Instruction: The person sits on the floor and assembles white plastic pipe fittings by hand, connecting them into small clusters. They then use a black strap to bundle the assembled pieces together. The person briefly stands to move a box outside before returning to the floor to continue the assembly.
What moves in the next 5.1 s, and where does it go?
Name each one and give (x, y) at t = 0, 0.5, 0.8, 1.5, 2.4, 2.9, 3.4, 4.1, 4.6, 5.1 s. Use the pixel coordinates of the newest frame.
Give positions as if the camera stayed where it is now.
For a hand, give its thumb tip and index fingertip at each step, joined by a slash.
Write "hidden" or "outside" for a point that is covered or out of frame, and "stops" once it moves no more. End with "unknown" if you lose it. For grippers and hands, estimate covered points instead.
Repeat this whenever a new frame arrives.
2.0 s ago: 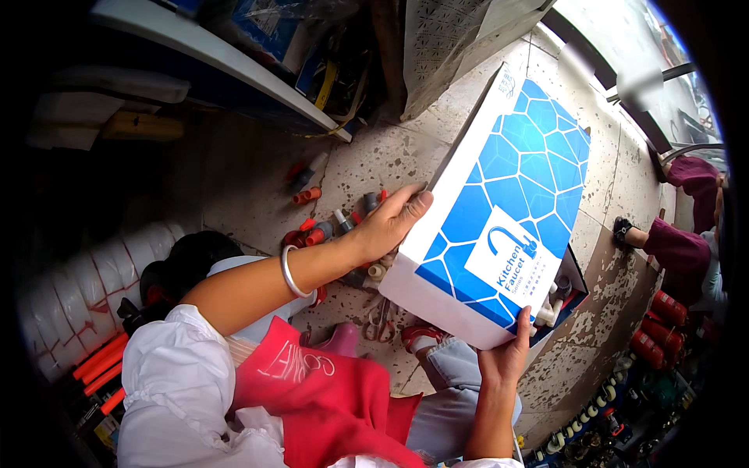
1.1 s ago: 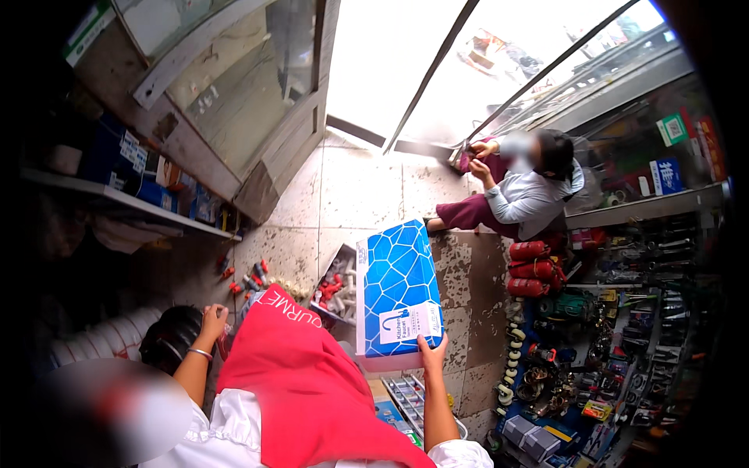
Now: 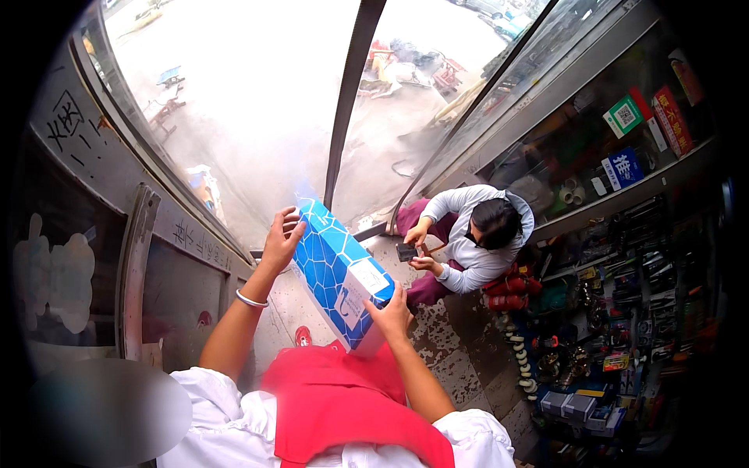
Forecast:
blue kitchen faucet box: (342, 275) (320, 186) (306, 140) (345, 72) (190, 112) (160, 107) (141, 105) (84, 150) hidden hidden
clear plastic door curtain panel: (263, 129) (239, 87) (200, 67) (232, 253) hidden hidden hidden hidden (470, 172) (470, 172)
left hand: (304, 224)/(295, 208) (311, 66)/(314, 48) (249, 27)/(243, 14) (234, 71)/(227, 68) (201, 108)/(206, 97) (157, 99)/(163, 97) (133, 100)/(138, 104) (127, 145)/(129, 153) (171, 87)/(171, 90) outside
right hand: (367, 302)/(398, 280) (338, 177)/(360, 151) (317, 114)/(326, 91) (375, 90)/(392, 87) (231, 65)/(222, 58) (186, 44)/(187, 32) (155, 62)/(158, 67) (197, 81)/(204, 81) (207, 116)/(214, 123) (245, 129)/(249, 137)

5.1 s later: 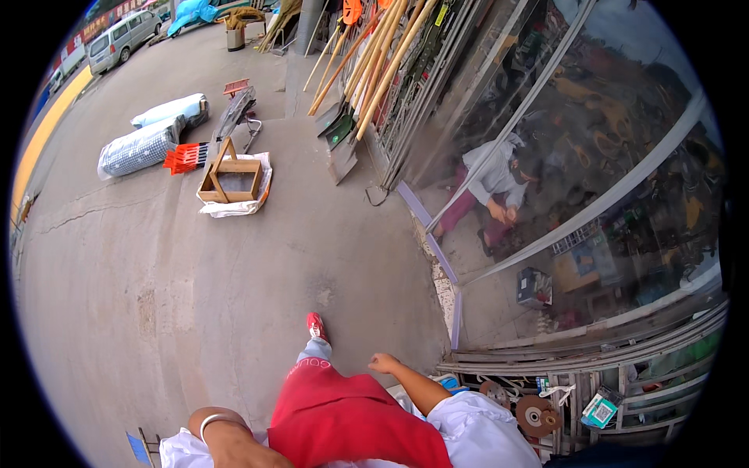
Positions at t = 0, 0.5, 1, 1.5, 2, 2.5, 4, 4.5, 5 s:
dark blue-black strap: hidden hidden hidden hidden hidden hidden (408, 197) (393, 148) (455, 125)
left hand: outside (338, 302)/(369, 252) (419, 58)/(442, 82) (373, 174)/(382, 181) (377, 193)/(383, 198) (393, 190)/(399, 195) (332, 288)/(344, 298) (396, 157)/(400, 163) (442, 162)/(437, 166)
right hand: (368, 366)/(371, 361) (387, 293)/(390, 291) (417, 229)/(417, 229) (424, 155)/(424, 158) (422, 146)/(417, 150) (412, 154)/(409, 156) (402, 171)/(409, 176) (407, 180)/(415, 187) (457, 117)/(453, 118)

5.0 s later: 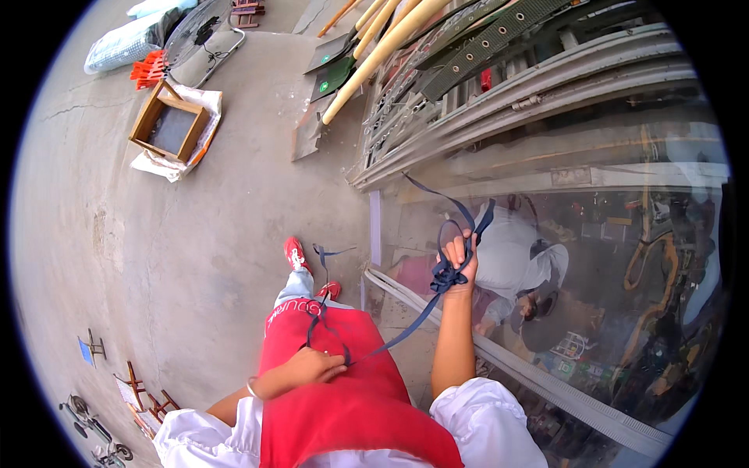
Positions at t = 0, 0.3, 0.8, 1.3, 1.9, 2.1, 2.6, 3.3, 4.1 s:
dark blue-black strap: (445, 277) (475, 375) (420, 350) (438, 332) (418, 351) (424, 382) (440, 433) (443, 436) (470, 467)
clear plastic door curtain panel: (538, 427) (538, 427) (538, 427) (538, 427) (538, 427) (530, 438) outside outside hidden
left hand: (345, 370)/(334, 367) (330, 342)/(321, 339) (264, 282)/(260, 264) (409, 344)/(414, 329) (401, 365)/(394, 359) (408, 395)/(405, 389) (440, 436)/(420, 431) (440, 433)/(441, 436) (461, 462)/(466, 462)
right hand: (476, 237)/(464, 238) (552, 412)/(540, 414) (530, 353)/(486, 351) (499, 349)/(468, 348) (457, 363)/(465, 348) (520, 348)/(528, 348) (529, 428)/(535, 427) outside outside

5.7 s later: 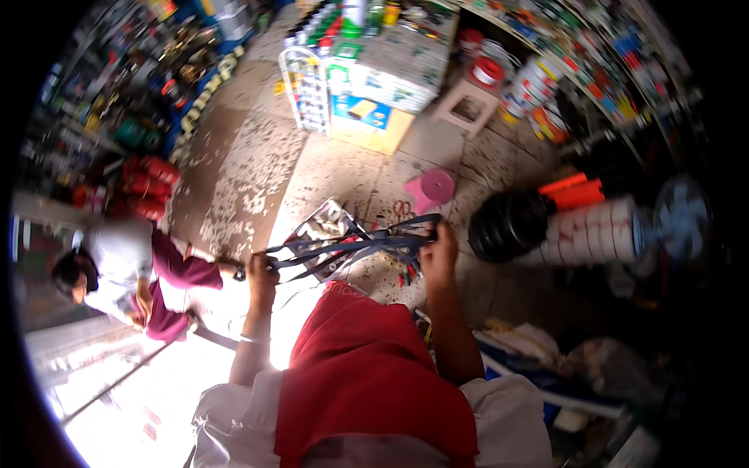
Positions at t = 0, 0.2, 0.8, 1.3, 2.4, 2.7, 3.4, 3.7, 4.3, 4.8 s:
dark blue-black strap: (357, 243) (334, 230) (257, 183) (303, 112) (403, 179) (413, 194) (403, 219) (386, 237) (367, 203) (364, 205)
left hand: (268, 257)/(269, 258) (225, 256)/(230, 257) (229, 254)/(234, 244) (360, 188)/(358, 194) (445, 233)/(454, 231) (448, 241)/(457, 239) (411, 228)/(410, 227) (410, 247)/(416, 250) (389, 214)/(388, 215) (393, 236)/(387, 244)
right hand: (438, 220)/(431, 220) (429, 182)/(423, 184) (257, 92)/(257, 108) (253, 31)/(250, 35) (345, 132)/(345, 122) (345, 155)/(337, 151) (405, 214)/(404, 214) (343, 210)/(342, 208) (393, 215)/(387, 219) (386, 222)/(384, 223)

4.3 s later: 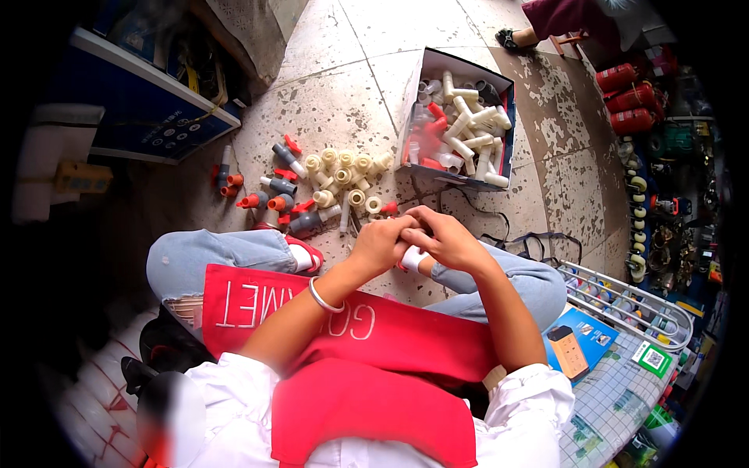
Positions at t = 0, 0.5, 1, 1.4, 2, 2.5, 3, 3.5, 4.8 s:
dark blue-black strap: (480, 216) (476, 210) (479, 200) (447, 198) (471, 204) (434, 193) (367, 212) (387, 205) (390, 190)
white plastic pipe fitting: (356, 198) (356, 199) (359, 183) (369, 193) (389, 193) (368, 197) (326, 213) hidden (375, 199)
left hand: (412, 233)/(412, 231) (354, 213)/(354, 194) (343, 182)/(358, 181) (352, 186)/(371, 181) (371, 194)/(369, 184) (346, 183)/(344, 179) (162, 179)/(183, 167) (360, 222)/(368, 219) (321, 207)/(319, 196)
right hand: (411, 234)/(411, 218) (409, 211)/(409, 209) (419, 187)/(416, 180) (423, 192)/(420, 185) (416, 202)/(418, 190) (397, 208)/(398, 190) (412, 217)/(414, 196) (378, 237)/(376, 222) (392, 199)/(396, 202)

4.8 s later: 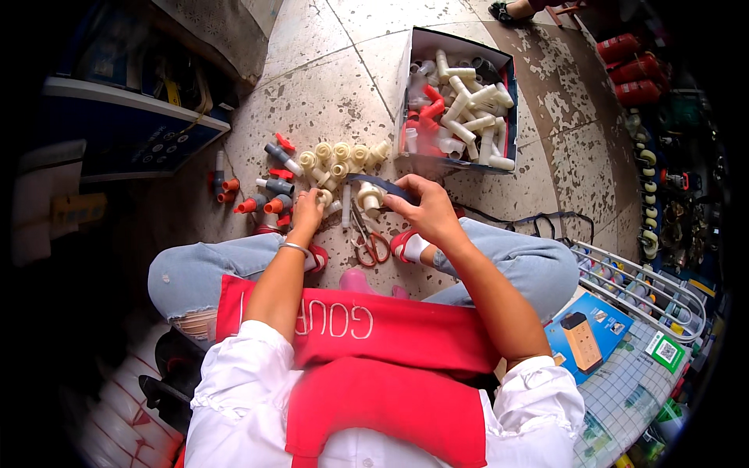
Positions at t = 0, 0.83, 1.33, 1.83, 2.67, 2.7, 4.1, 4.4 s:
dark blue-black strap: (386, 186) (366, 179) (366, 167) (382, 180) (392, 182) (393, 180) (437, 208) (412, 189)
white plastic pipe fitting: (370, 198) (406, 215) (387, 221) hidden hidden hidden (398, 182) (391, 170)
white plastic pipe fitting: (322, 198) (325, 162) (316, 158) (351, 165) (339, 168) (334, 166) (425, 191) (412, 179)
left hand: (322, 203)/(318, 191) (307, 155)/(326, 154) (298, 152)/(315, 150) (324, 148)/(328, 147) (293, 176)/(291, 158) (258, 168)/(256, 149) (343, 185)/(335, 164) (339, 175)/(334, 165)
right hand: (389, 196)/(394, 197) (396, 195)/(390, 193) (400, 184)/(397, 186) (396, 185)/(396, 185) (424, 199)/(425, 175) (428, 199)/(430, 175) (462, 212)/(460, 209) (435, 194)/(436, 192)

